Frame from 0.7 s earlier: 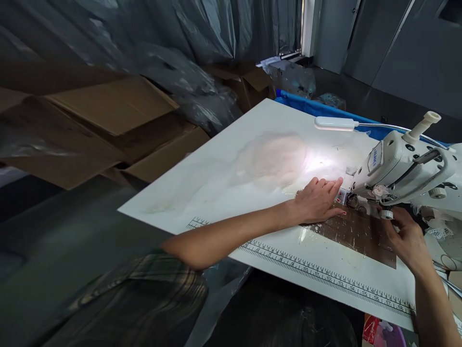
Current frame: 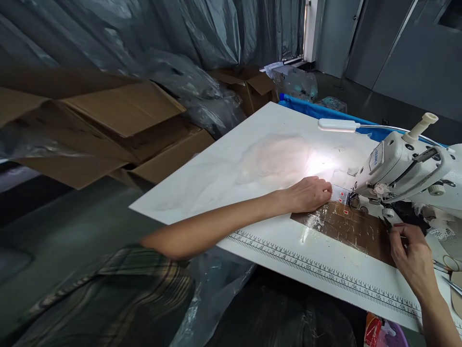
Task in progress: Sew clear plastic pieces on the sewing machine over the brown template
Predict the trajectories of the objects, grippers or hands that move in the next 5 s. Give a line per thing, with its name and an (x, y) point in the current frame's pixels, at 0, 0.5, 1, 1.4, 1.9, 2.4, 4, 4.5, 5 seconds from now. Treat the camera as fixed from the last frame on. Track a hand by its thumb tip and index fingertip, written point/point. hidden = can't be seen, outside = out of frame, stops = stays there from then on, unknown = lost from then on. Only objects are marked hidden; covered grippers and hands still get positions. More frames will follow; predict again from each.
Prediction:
blue thread snips: (391, 227) (354, 220) (344, 205) (345, 216) (347, 233) (340, 230) (392, 234) stops
translucent sheer piece: (335, 185) (333, 192) (333, 196) (339, 221) (324, 212) stops
left hand: (329, 198)/(323, 200) (327, 201)/(325, 202) (329, 202)/(326, 204) (339, 283)/(343, 265) (323, 294)/(324, 268) (324, 288)/(324, 268) (344, 192)/(344, 193) (333, 181)/(335, 186) (327, 177)/(325, 180)
right hand: (390, 227)/(388, 233) (352, 219)/(352, 209) (348, 212)/(345, 202) (367, 220)/(360, 220) (348, 219)/(357, 241) (338, 220)/(348, 238) unknown

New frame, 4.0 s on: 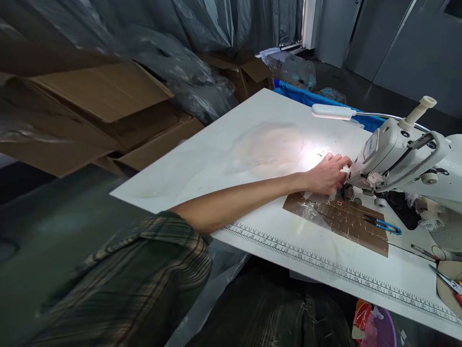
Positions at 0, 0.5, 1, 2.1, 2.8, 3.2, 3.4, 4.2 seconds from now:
translucent sheer piece: (318, 204) (318, 204) (318, 204) (326, 211) (333, 206) (324, 222) (357, 225) (347, 224)
left hand: (339, 184)/(338, 185) (327, 173)/(329, 177) (322, 168)/(319, 171) (338, 189)/(344, 188) (333, 183)/(339, 182) (338, 179)/(340, 180) (339, 176)/(343, 176) (347, 237)/(355, 202)

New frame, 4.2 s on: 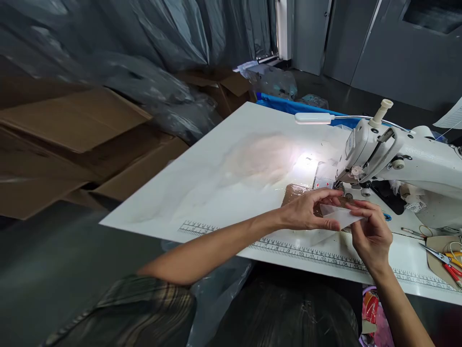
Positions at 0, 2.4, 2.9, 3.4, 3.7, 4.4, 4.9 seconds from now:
translucent sheer piece: (339, 215) (301, 206) (310, 211) (310, 208) (307, 206) (315, 210) (313, 203)
left hand: (341, 227)/(344, 195) (302, 190)/(297, 195) (311, 199)/(308, 204) (306, 192)/(303, 190) (305, 188)/(304, 188) (317, 207)/(318, 200) (308, 174)/(311, 175)

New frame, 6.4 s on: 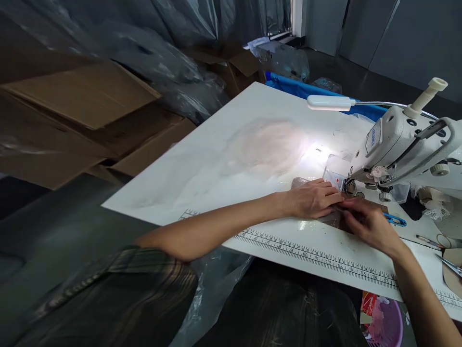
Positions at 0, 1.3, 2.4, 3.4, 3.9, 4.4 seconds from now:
translucent sheer piece: (332, 215) (334, 210) (331, 211) (331, 205) (332, 205) (336, 209)
left hand: (336, 208)/(339, 204) (333, 207)/(327, 209) (333, 200)/(331, 196) (337, 196)/(341, 188) (337, 196)/(341, 189) (337, 200)/(336, 200)
right hand: (345, 210)/(336, 207) (347, 207)/(333, 196) (344, 215)/(332, 208) (345, 211)/(337, 200) stops

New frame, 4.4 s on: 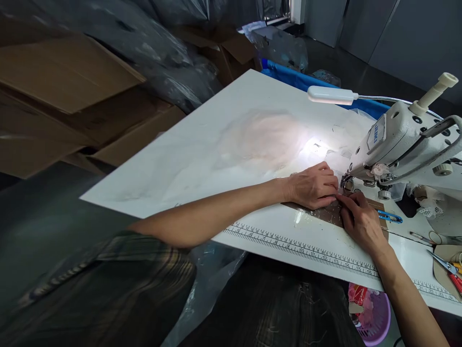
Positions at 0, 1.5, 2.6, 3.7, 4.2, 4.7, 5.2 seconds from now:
translucent sheer piece: (334, 205) (334, 206) (335, 199) (332, 171) hidden hidden hidden
translucent sheer piece: hidden hidden hidden hidden hidden (276, 150) (324, 199)
left hand: (335, 197)/(333, 197) (329, 207)/(327, 204) (332, 206)/(332, 190) (335, 168)/(336, 158) (322, 164)/(328, 154) (276, 137)/(276, 141) (328, 224)/(325, 223)
right hand: (344, 206)/(336, 196) (345, 205)/(336, 194) (346, 202)/(339, 189) (364, 222)/(359, 210) unknown

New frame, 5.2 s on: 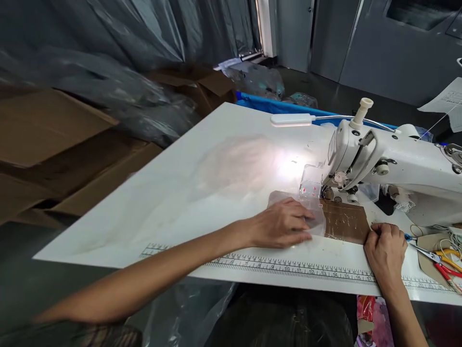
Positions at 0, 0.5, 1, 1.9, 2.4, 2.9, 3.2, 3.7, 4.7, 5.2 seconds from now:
translucent sheer piece: (305, 212) (305, 215) (299, 215) (304, 215) (277, 187) (255, 166) (258, 168) (282, 207) (375, 207) (339, 236)
left hand: (311, 236)/(309, 235) (303, 201)/(302, 191) (266, 176)/(270, 181) (300, 202)/(295, 203) (271, 177)/(258, 152) (255, 152)/(248, 145) (256, 153)/(248, 145) (282, 191)/(279, 189) (301, 201)/(296, 197) (307, 227)/(319, 202)
right hand: (376, 231)/(372, 229) (384, 236)/(375, 237) (313, 246)/(302, 236) (323, 225)/(320, 210) (288, 176)/(282, 172) (274, 171)/(267, 168) (276, 173)/(268, 170) (284, 196)/(287, 204) (381, 198)/(378, 195) (341, 236)/(335, 236)

